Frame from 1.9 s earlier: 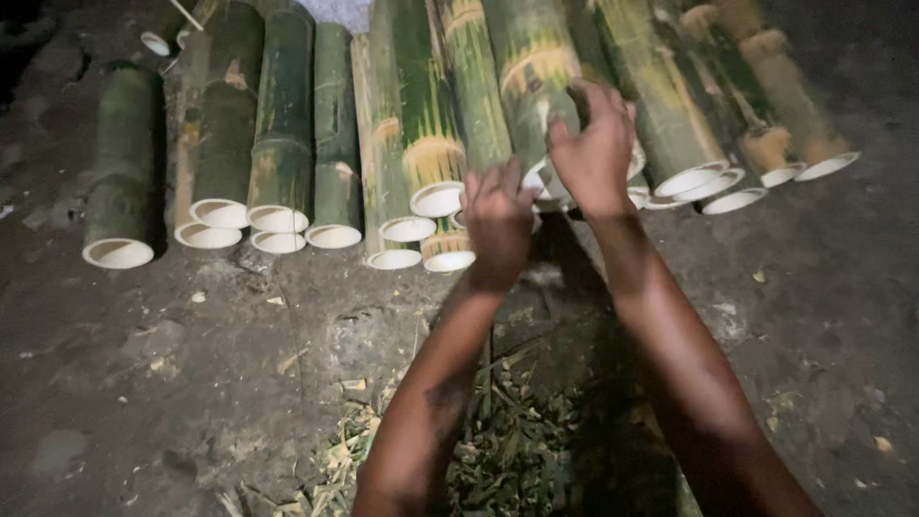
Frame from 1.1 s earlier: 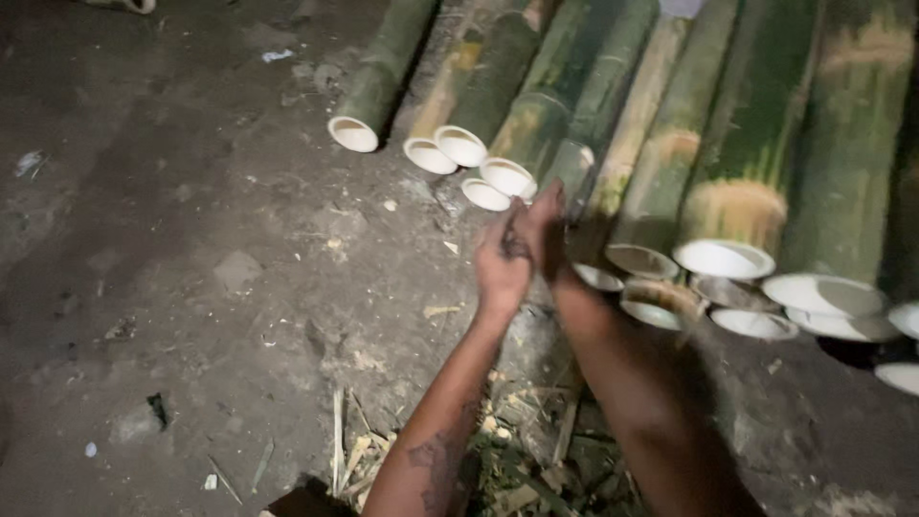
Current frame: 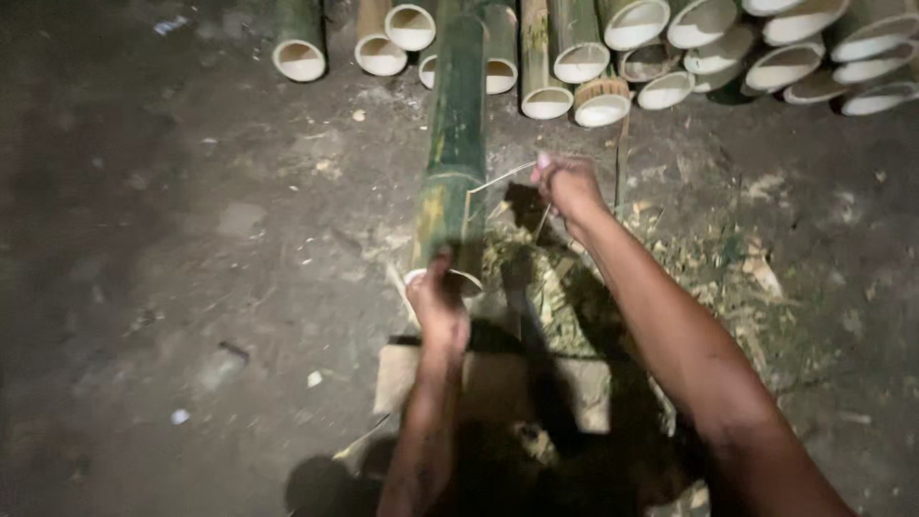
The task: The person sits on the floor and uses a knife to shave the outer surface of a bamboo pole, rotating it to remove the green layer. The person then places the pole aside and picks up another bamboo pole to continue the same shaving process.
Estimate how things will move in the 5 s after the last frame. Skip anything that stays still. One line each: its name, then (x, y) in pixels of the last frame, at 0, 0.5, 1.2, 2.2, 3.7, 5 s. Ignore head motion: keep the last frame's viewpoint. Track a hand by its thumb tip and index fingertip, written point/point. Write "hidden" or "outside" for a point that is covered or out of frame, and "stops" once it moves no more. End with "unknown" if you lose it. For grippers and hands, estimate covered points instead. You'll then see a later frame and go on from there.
green and tan bamboo pole with a yellow patch: (457, 144) (359, 346) (368, 401) (436, 433) (390, 366) (365, 359)
long knife with a dark blue handle: (531, 352) (531, 352) (479, 443) (493, 429) (570, 404) (554, 390)
left hand: (440, 251)/(441, 264) (312, 344)/(313, 365) (290, 301)/(300, 356) (388, 336)/(377, 380) (436, 379)/(333, 338) (407, 361)/(280, 354)
right hand: (542, 159)/(538, 182) (535, 313)/(576, 282) outside outside (559, 495)/(580, 475) (539, 499)/(554, 471)

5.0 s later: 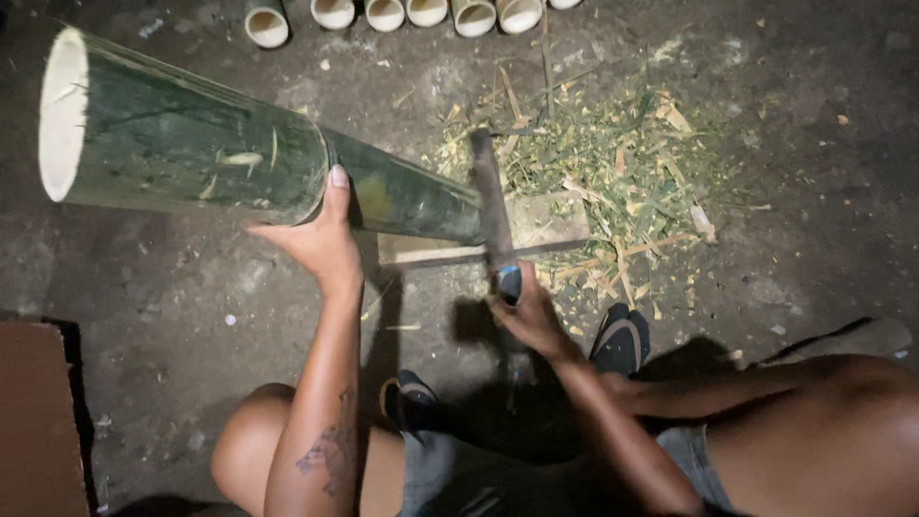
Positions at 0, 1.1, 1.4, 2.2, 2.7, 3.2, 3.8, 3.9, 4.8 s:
green and tan bamboo pole with a yellow patch: (294, 168) (323, 159) (338, 146) (330, 156) (349, 150) (337, 148) (345, 143) (344, 146) (305, 166)
long knife with a dark blue handle: (494, 215) (494, 233) (502, 138) (520, 129) (515, 138) (500, 176) (499, 149) (513, 152) (523, 218)
left hand: (334, 173)/(238, 196) (369, 184)/(287, 162) (386, 180)/(281, 154) (381, 180)/(281, 169) (397, 181)/(290, 159) (383, 174)/(288, 160) (393, 178)/(290, 159) (388, 171)/(289, 156) (322, 198)/(272, 185)
right hand: (494, 295)/(503, 274) (495, 274)/(503, 260) (513, 249)/(521, 242) (515, 238)/(523, 232) (517, 245)/(524, 234) (521, 262)/(526, 256) (515, 255)/(520, 247) (516, 260)/(524, 251) (532, 283)/(535, 278)

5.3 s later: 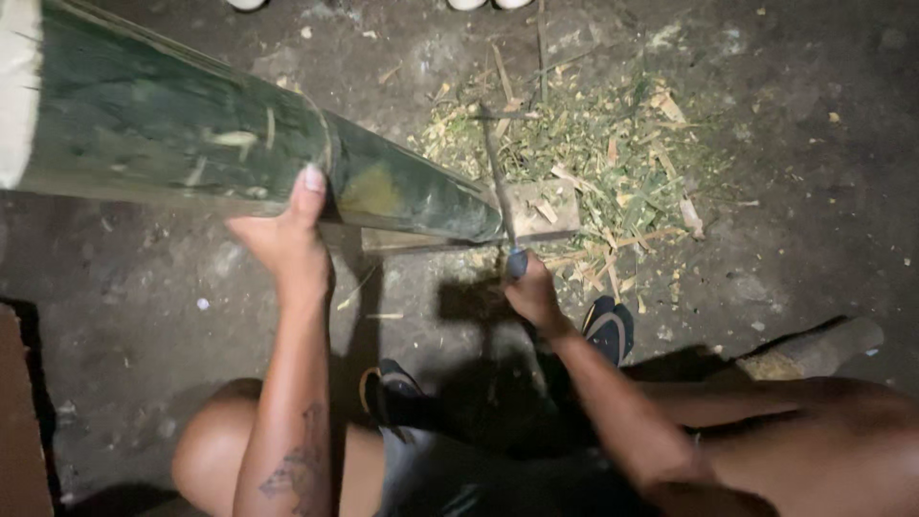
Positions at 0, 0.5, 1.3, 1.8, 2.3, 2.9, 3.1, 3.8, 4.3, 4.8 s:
green and tan bamboo pole with a yellow patch: (287, 155) (302, 164) (293, 162) (322, 152) (305, 135) (279, 184) (279, 183) (269, 189) stops
long knife with a dark blue handle: (501, 194) (517, 235) (522, 159) (503, 157) (521, 227) (498, 219) (487, 255) (473, 273) (509, 242) (510, 222)
left hand: (316, 183)/(251, 173) (332, 182)/(263, 162) (326, 179)/(238, 169) (352, 170)/(247, 155) (319, 192)/(264, 135) (271, 197)/(182, 185) (274, 201)/(196, 188) (263, 196)/(171, 197) (255, 185)/(156, 193) (257, 181)/(151, 203)
right hand: (499, 274)/(502, 261) (511, 277)/(516, 262) (532, 269)/(537, 257) (517, 264)/(524, 251) (533, 300)/(537, 281) (494, 298)/(506, 282) (494, 312)/(500, 295) (482, 309)/(480, 285) (509, 301)/(518, 274) (512, 297)/(513, 282)

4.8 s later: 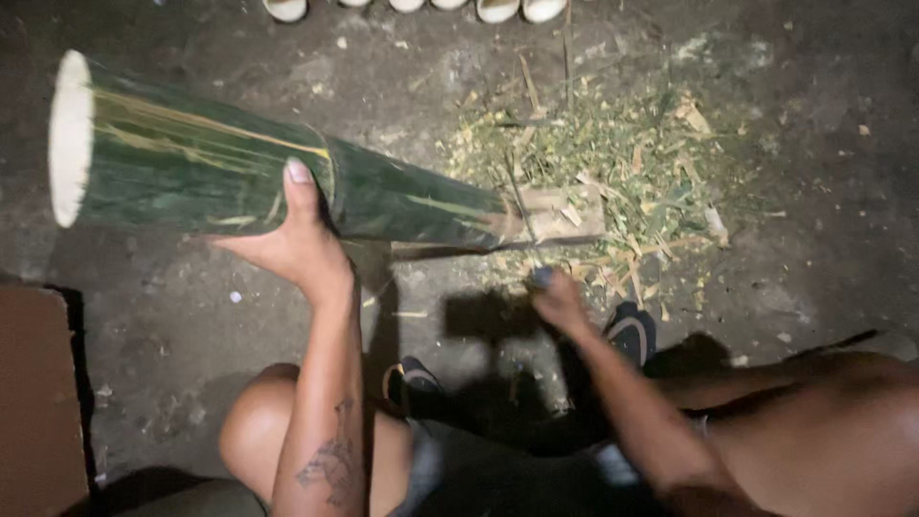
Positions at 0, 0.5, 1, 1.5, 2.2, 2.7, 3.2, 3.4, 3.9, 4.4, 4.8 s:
green and tan bamboo pole with a yellow patch: (304, 178) (323, 154) (299, 186) (304, 190) (300, 175) (284, 181) (280, 187) (278, 181) (281, 169) (314, 191) (301, 192)
long knife with a dark blue handle: (524, 218) (523, 231) (502, 224) (518, 231) (449, 236) (507, 268) (505, 228) (505, 273) (516, 232) (503, 279) (484, 216)
left hand: (295, 169)/(199, 189) (304, 184)/(227, 146) (268, 208)/(209, 193) (267, 198)/(203, 182) (270, 177)/(191, 166) (253, 174)/(182, 172) (251, 172)/(171, 187) (256, 165)/(169, 202) (251, 165)/(176, 178) (298, 197)/(203, 192) (275, 210)/(204, 208)
right hand: (525, 292)/(526, 277) (525, 285)/(538, 287) (505, 276)/(512, 289) (521, 274)/(530, 288) (483, 310)/(494, 297) (505, 288)/(515, 294) (501, 286)/(514, 278) (503, 290)/(511, 293) (522, 290)/(535, 288) (494, 298)/(512, 289) (495, 288)/(506, 287)

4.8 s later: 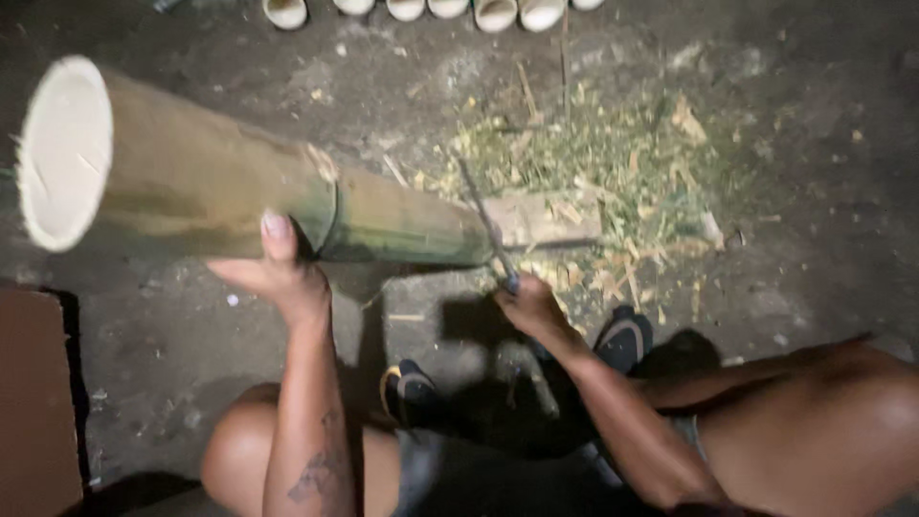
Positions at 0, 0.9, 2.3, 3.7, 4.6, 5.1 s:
green and tan bamboo pole with a yellow patch: (304, 201) (309, 210) (292, 201) (276, 197) (294, 187) (294, 191)
long knife with a dark blue handle: (487, 224) (513, 248) (495, 229) (474, 237) (418, 230) (492, 281)
left hand: (278, 220)/(207, 216) (273, 202)/(189, 203) (259, 182)/(164, 225) (251, 181)/(168, 237) (269, 195)/(196, 188) (261, 192)/(195, 192)
right hand: (497, 296)/(508, 295) (517, 291)/(524, 292) (498, 291)/(505, 290) (500, 309)/(515, 298) (473, 307)/(486, 300) (489, 298)/(496, 289)

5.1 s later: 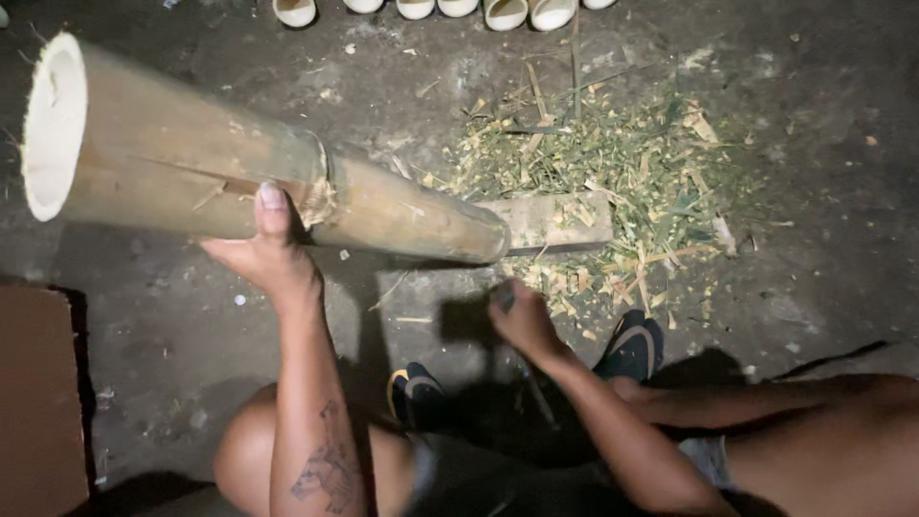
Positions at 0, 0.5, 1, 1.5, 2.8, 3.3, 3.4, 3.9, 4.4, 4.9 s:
green and tan bamboo pole with a yellow patch: (299, 187) (301, 188) (299, 191) (298, 193) (279, 191) (284, 199) (281, 204) (296, 149) (292, 172) (293, 174)
long knife with a dark blue handle: (497, 280) (507, 228) (507, 264) (503, 278) (504, 276) (504, 295) (513, 245) (516, 288) (505, 288) (499, 288)
left hand: (266, 188)/(199, 188) (277, 186)/(198, 184) (273, 184)/(183, 194) (278, 180)/(178, 197) (257, 169)/(171, 266) (254, 163)/(173, 253) (250, 170)/(172, 255) (262, 168)/(176, 145) (257, 171)/(175, 165) (268, 170)/(170, 174)
right hand: (494, 297)/(501, 289) (512, 293)/(518, 296) (507, 297)/(507, 300) (511, 323)/(518, 317) (509, 302)/(515, 295) (501, 309)/(511, 307) (508, 294)/(516, 300) (508, 291)/(520, 289) (495, 307)/(506, 305) (495, 314)/(505, 307)

